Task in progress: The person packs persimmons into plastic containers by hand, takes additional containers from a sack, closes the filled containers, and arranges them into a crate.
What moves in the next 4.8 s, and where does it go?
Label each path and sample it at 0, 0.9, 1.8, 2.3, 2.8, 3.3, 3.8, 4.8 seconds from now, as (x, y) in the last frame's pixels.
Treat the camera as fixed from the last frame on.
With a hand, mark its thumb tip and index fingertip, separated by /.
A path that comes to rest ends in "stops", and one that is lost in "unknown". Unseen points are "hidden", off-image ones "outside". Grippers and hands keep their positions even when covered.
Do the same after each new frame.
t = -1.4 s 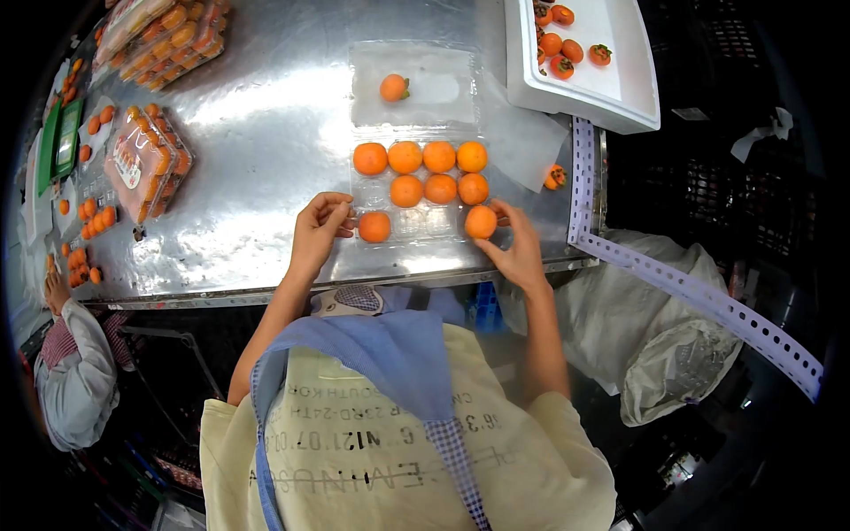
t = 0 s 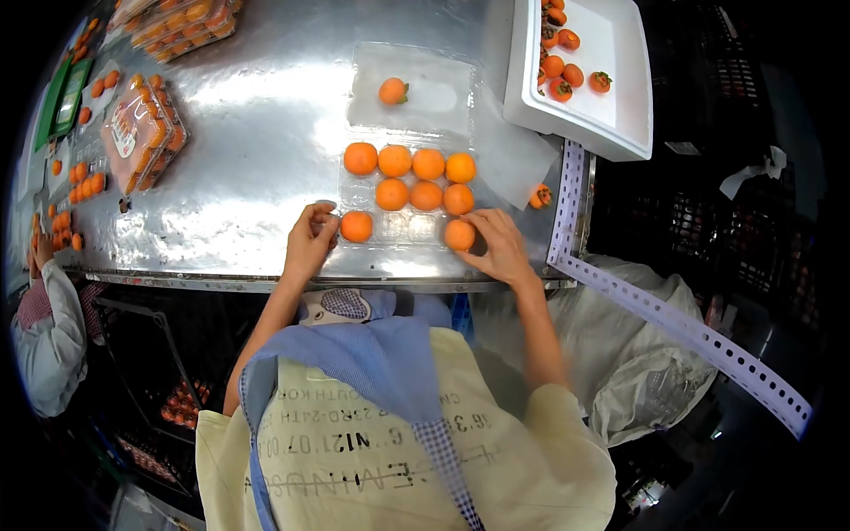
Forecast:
orange persimmon: (460, 235) (478, 214) stops
orange persimmon: (458, 199) (582, 102) hidden hidden hidden hidden hidden hidden
clear labeled clamshell of persimmons: (185, 402) (185, 402) (185, 402) (185, 402) (185, 402) (175, 405) (178, 379) (184, 220)
left hand: (337, 221)/(334, 209) (338, 216)/(336, 210) (366, 194)/(363, 187) (290, 213)/(289, 204) (170, 221)/(170, 216) (167, 403)/(161, 417) (176, 384)/(174, 392) (132, 286)/(127, 249)
right hand: (463, 248)/(468, 217) (572, 116)/(597, 105) (535, 205)/(549, 184) (543, 196)/(567, 177) (259, 232)/(268, 230) (201, 242)/(218, 242) (187, 230)/(202, 232) (164, 221)/(174, 188)

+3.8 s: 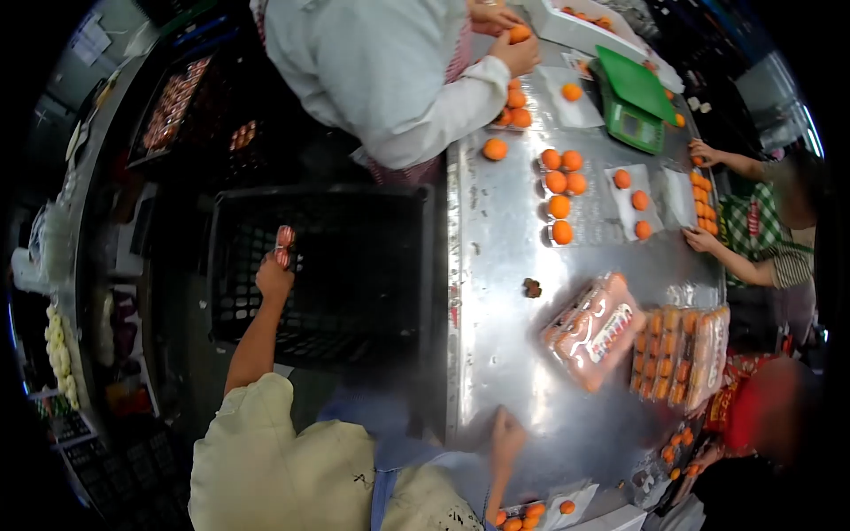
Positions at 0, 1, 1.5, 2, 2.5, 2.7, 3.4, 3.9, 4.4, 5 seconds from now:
clear labeled clamshell of persimmons: (284, 247) (528, 453) (501, 448) (497, 448) (520, 484) (513, 477) (507, 448) (514, 446) (519, 444) (528, 450)
white liner sheet: hidden hidden (512, 461) (508, 460) (511, 460) (512, 460) (517, 459) (522, 457) (528, 457) (539, 464)
left hand: (286, 269)/(273, 259) (511, 468)/(534, 438) (505, 414)/(513, 410) (500, 445)/(504, 431) (520, 480)/(539, 481) (512, 487)/(525, 484) (513, 440)/(514, 423) (519, 435)/(519, 417) (510, 430)/(500, 427) (491, 443)/(497, 434)
right hand: (503, 409)/(497, 419) (549, 500)/(561, 485) (493, 499)/(504, 493) (505, 492)/(511, 486) (533, 524)/(555, 526) (521, 526)/(538, 529) (537, 481)/(547, 479) (545, 476)/(551, 474) (559, 442)/(561, 435) (499, 455)/(520, 446)

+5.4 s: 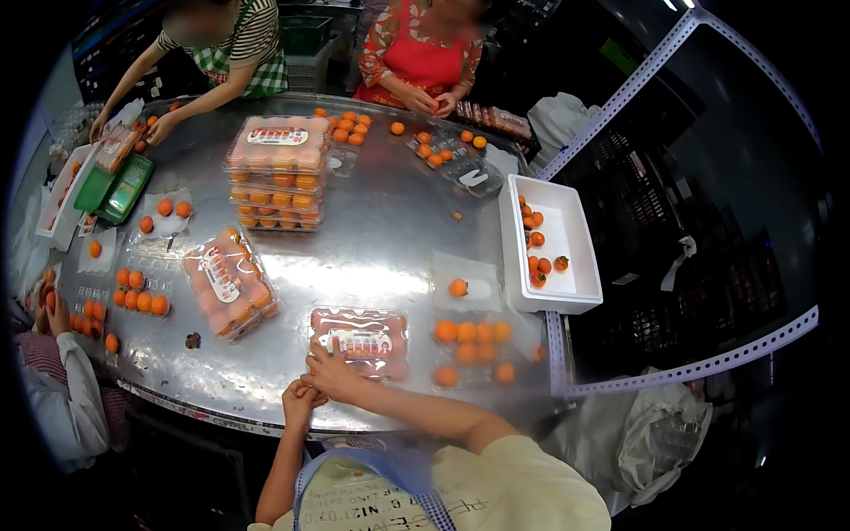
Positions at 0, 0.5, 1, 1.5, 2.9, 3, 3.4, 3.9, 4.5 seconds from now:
clear labeled clamshell of persimmons: (359, 345) (360, 344) (356, 339) (353, 341) (353, 367) (357, 368) (355, 369) (355, 370) (353, 381)
white liner sheet: (359, 342) (360, 343) (357, 337) (352, 339) (350, 269) (351, 269) (344, 270) (351, 287) (331, 298)
left hand: (315, 386)/(313, 384) (314, 383)/(313, 378) (310, 373)/(306, 378) (331, 377)/(331, 380) (305, 398)/(298, 408) (293, 370)/(287, 369) (343, 305)/(335, 282) (374, 308)/(359, 287) (297, 329)/(293, 331)
right hand: (317, 383)/(307, 375) (308, 383)/(307, 372) (316, 379)/(305, 359) (379, 386)/(366, 349) (397, 265)/(391, 260) (395, 265)/(389, 260) (381, 272)/(386, 252) (363, 255)/(368, 251) (332, 260)/(336, 260)

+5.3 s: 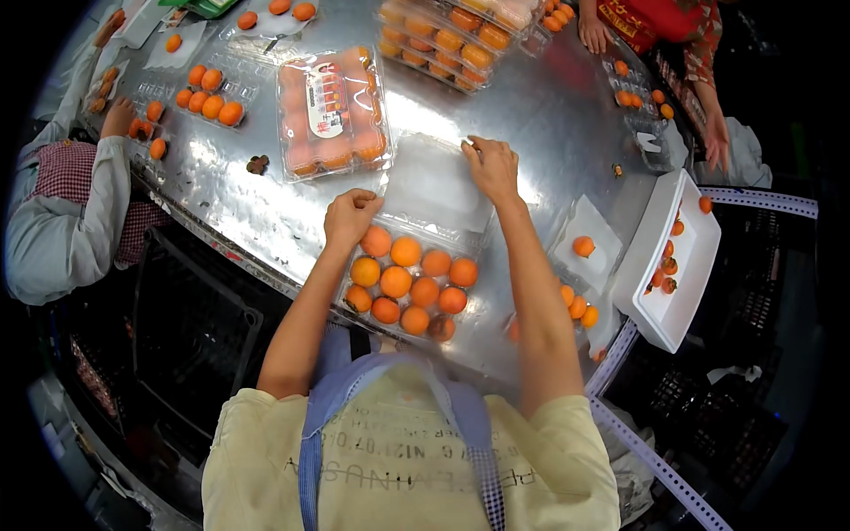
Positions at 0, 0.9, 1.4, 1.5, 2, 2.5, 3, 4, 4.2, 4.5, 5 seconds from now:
orange persimmon: (462, 272) (466, 272) (489, 290) (492, 298) (490, 307) (487, 315) (499, 347) (648, 326) (664, 322) (675, 314) (675, 317)
orange persimmon: (452, 300) (452, 300) (452, 300) (452, 300) (458, 308) (473, 311) (510, 332) (620, 331) (691, 316) (690, 311) (688, 308)
orange persimmon: (424, 291) (424, 291) (424, 291) (424, 291) (435, 301) (443, 304) (451, 307) hidden hidden hidden hidden
left hand: (379, 202)/(369, 200) (380, 257)/(382, 244) (414, 294)/(418, 283) (416, 297)/(419, 287) (431, 305)/(429, 283) (427, 306)/(431, 291) (451, 309)/(445, 287) (514, 326)/(509, 318) (499, 325)/(494, 318) (487, 319)/(484, 313) (485, 316)/(482, 310)
right hand: (464, 149)/(470, 143) (468, 289)/(475, 263) (497, 304)/(486, 281) (507, 308)/(491, 285) (453, 318)/(463, 294) (470, 313)/(477, 289) (522, 322)/(497, 310) (603, 329)/(617, 309) (679, 312)/(684, 302) (688, 298)/(686, 294) (693, 302)/(682, 295)

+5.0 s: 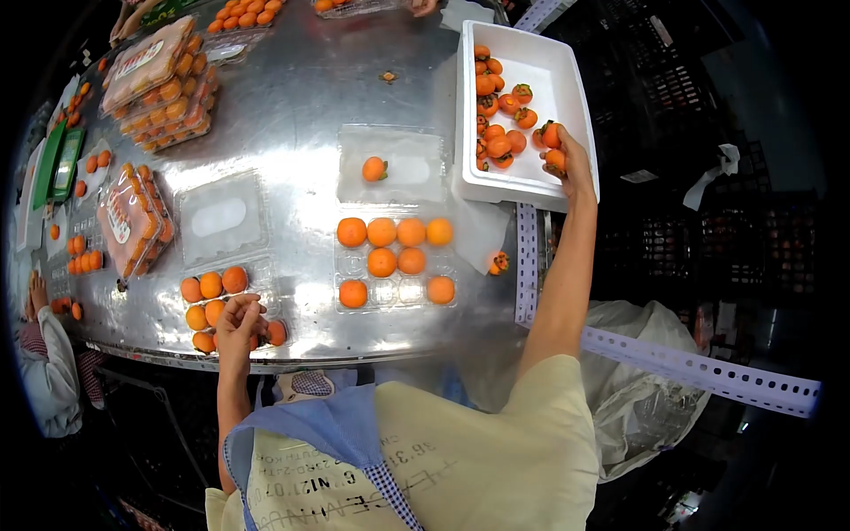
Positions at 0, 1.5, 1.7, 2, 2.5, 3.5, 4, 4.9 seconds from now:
left hand: (254, 302)/(257, 299) (238, 323)/(235, 307) (194, 337)/(193, 329) (185, 342)/(185, 335) (175, 325)/(170, 315) (183, 307)/(173, 296) (225, 351)/(215, 337) (240, 329)/(256, 320)
right hand: (560, 127)/(546, 132) (513, 133)/(552, 116) (362, 221)/(373, 193) (233, 297)/(225, 274) (209, 282)/(216, 261) (327, 203)/(341, 179) (260, 342)/(262, 318) (258, 345)/(257, 313)

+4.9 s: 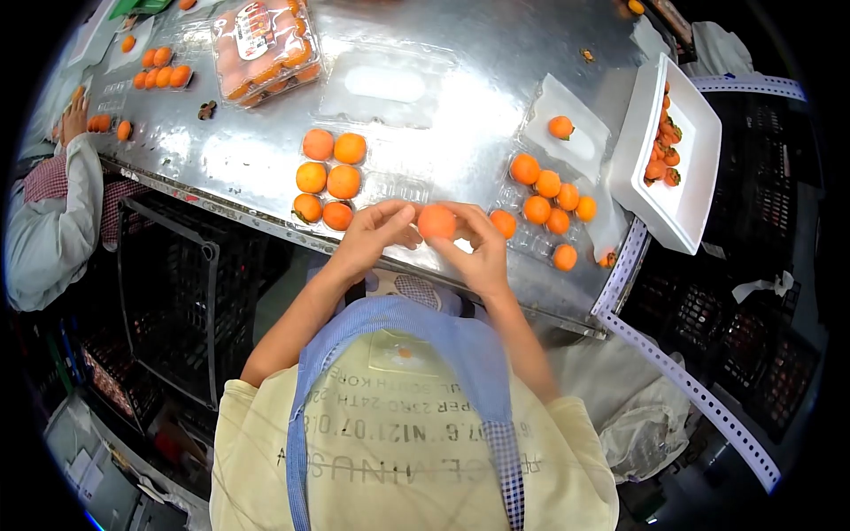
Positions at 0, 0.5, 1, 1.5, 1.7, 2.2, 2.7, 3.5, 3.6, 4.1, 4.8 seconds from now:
blemished persimmon: (436, 223) (438, 219) (481, 208) hidden hidden hidden hidden hidden hidden hidden hidden
orange persimmon: (337, 215) (337, 215) (337, 215) (337, 215) (337, 215) (338, 217) (339, 219) (339, 218) (340, 215) (368, 213) (626, 151)
left hand: (412, 214)/(423, 210) (429, 238)/(432, 198) (437, 252)/(434, 182) (282, 187)/(281, 179) (286, 202)/(283, 193) (336, 226)/(330, 201) (336, 230)/(333, 210) (335, 227)/(339, 201) (334, 226)/(330, 199) (347, 212)/(355, 195) (301, 186)/(297, 173)
right hand: (430, 240)/(442, 205) (436, 247)/(448, 196) (478, 219)/(486, 190) (545, 171)/(547, 159) (393, 234)/(400, 202) (372, 239)/(367, 207) (375, 239)/(368, 206) (379, 220)/(374, 199) (379, 224)/(375, 197) (357, 237)/(361, 187) (628, 149)/(627, 142)

